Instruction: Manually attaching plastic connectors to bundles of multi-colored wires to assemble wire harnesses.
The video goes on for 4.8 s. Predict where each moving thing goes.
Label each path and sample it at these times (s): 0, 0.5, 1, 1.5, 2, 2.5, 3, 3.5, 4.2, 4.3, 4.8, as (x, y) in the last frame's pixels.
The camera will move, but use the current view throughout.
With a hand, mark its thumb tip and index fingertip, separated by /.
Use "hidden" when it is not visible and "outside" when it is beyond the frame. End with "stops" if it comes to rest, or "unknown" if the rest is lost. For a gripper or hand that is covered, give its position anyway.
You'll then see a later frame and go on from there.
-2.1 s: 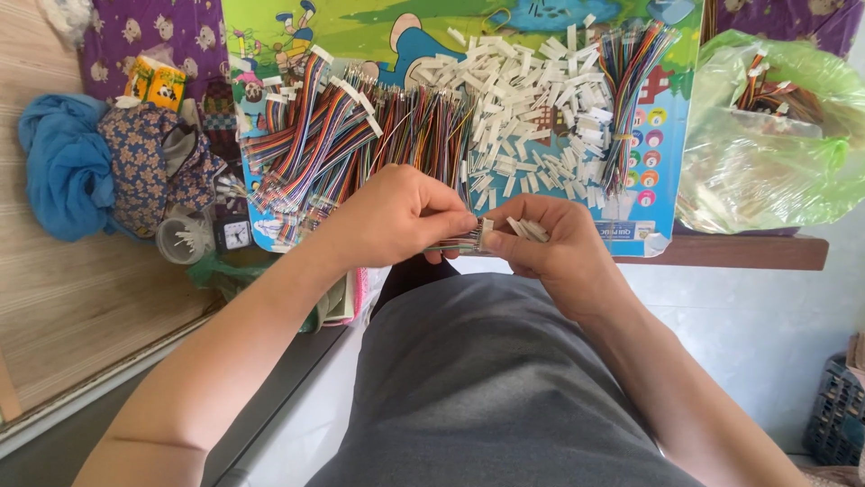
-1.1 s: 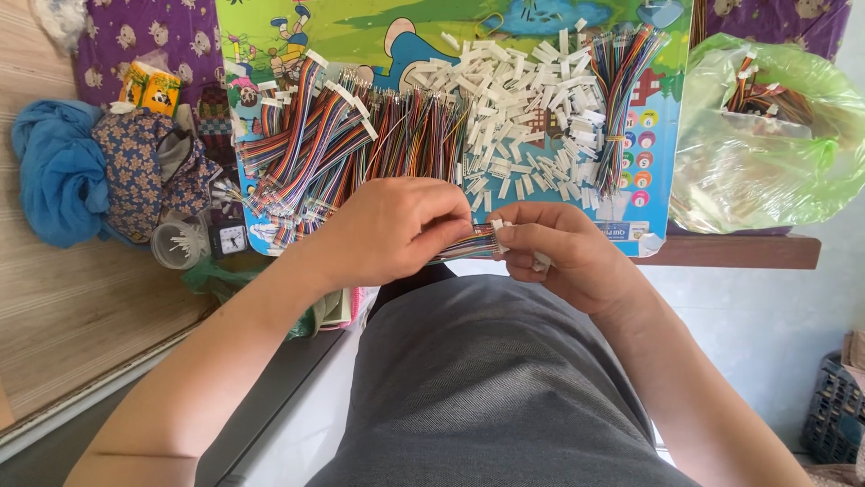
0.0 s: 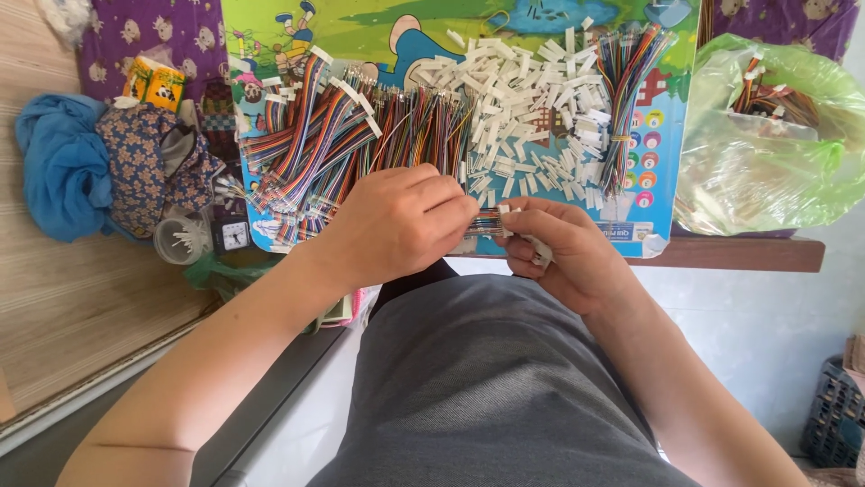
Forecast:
multi-colored wire ribbon with white connector: (476, 225) (458, 222) (457, 225) (460, 219) (478, 219) (483, 226) (469, 224) (456, 243) stops
handful of white plastic connectors: (541, 252) (537, 252) (536, 254) (540, 253) (542, 252) (540, 256) (541, 257) (523, 233) (515, 231) stops
left hand: (470, 210)/(457, 219) (470, 214)/(466, 210) (474, 210)/(461, 220) (473, 206)/(468, 208) (477, 198)/(464, 206) (476, 210)/(460, 214) (482, 213)/(483, 204) (470, 228)/(469, 249) (461, 233)/(458, 256) stops
right hand: (504, 222)/(493, 225) (500, 224)/(489, 219) (497, 225)/(487, 222) (499, 222)/(489, 220) (507, 220)/(488, 218) (504, 226)/(494, 233) (503, 226)/(496, 229) (482, 240)/(482, 235) (478, 237)/(476, 231) stops

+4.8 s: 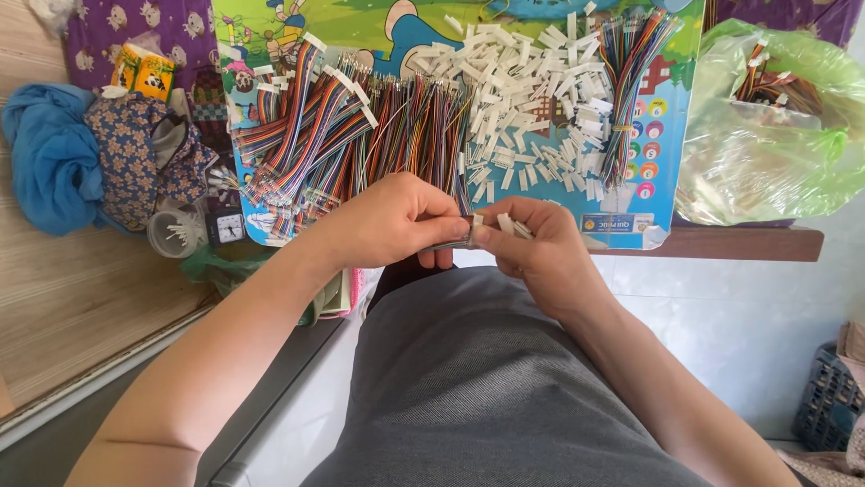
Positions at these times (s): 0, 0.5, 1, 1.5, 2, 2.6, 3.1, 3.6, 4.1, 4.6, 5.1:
multi-colored wire ribbon with white connector: (450, 238) (448, 228) (451, 230) (454, 229) (442, 223) (466, 233) (465, 229) (327, 111) (335, 116) stops
multi-colored wire ribbon: hidden hidden hidden hidden hidden hidden hidden (447, 163) (443, 167) (470, 148) (467, 179)
left hand: (463, 230)/(456, 258) (458, 230)/(443, 250) (462, 234)/(446, 253) (464, 229)/(446, 249) (456, 222)/(446, 222) (465, 229)/(451, 235) (464, 231)/(445, 239) (355, 105)/(348, 90) (442, 196)/(427, 210) (491, 214)/(507, 209) (467, 112)/(485, 122)
right hand: (474, 233)/(471, 225) (475, 232)/(471, 225) (473, 237)/(474, 230) (472, 235)/(471, 229) (486, 225)/(479, 220) (486, 231)/(480, 226) (479, 229)/(474, 221) (503, 202)/(496, 220) (477, 211)/(473, 230) (491, 233)/(496, 251) (482, 272)/(492, 286)

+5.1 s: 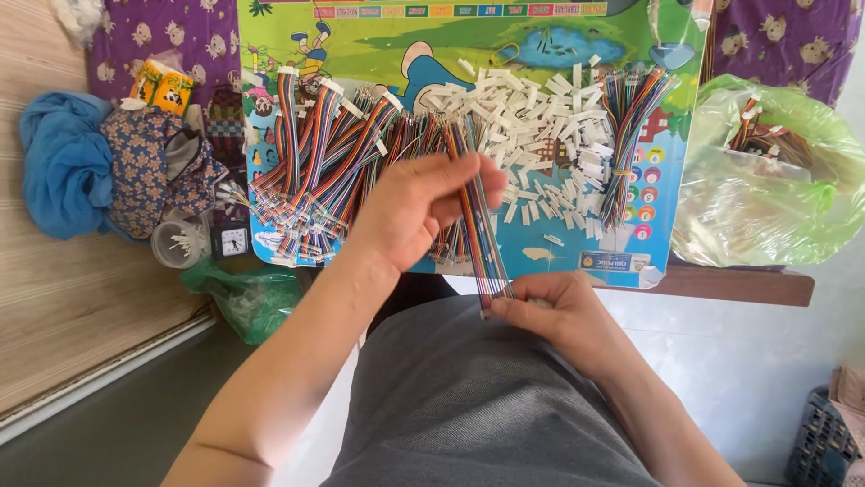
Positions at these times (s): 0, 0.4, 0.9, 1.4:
multi-colored wire ribbon: (476, 219) (476, 213) (494, 269) (485, 260)
left hand: (478, 158)/(494, 166) (478, 149)/(500, 148) (534, 251)/(537, 257) (546, 236)/(544, 240)
right hand: (484, 306)/(494, 319) (489, 304)/(485, 312) (546, 218)/(522, 227) (543, 185)/(541, 201)

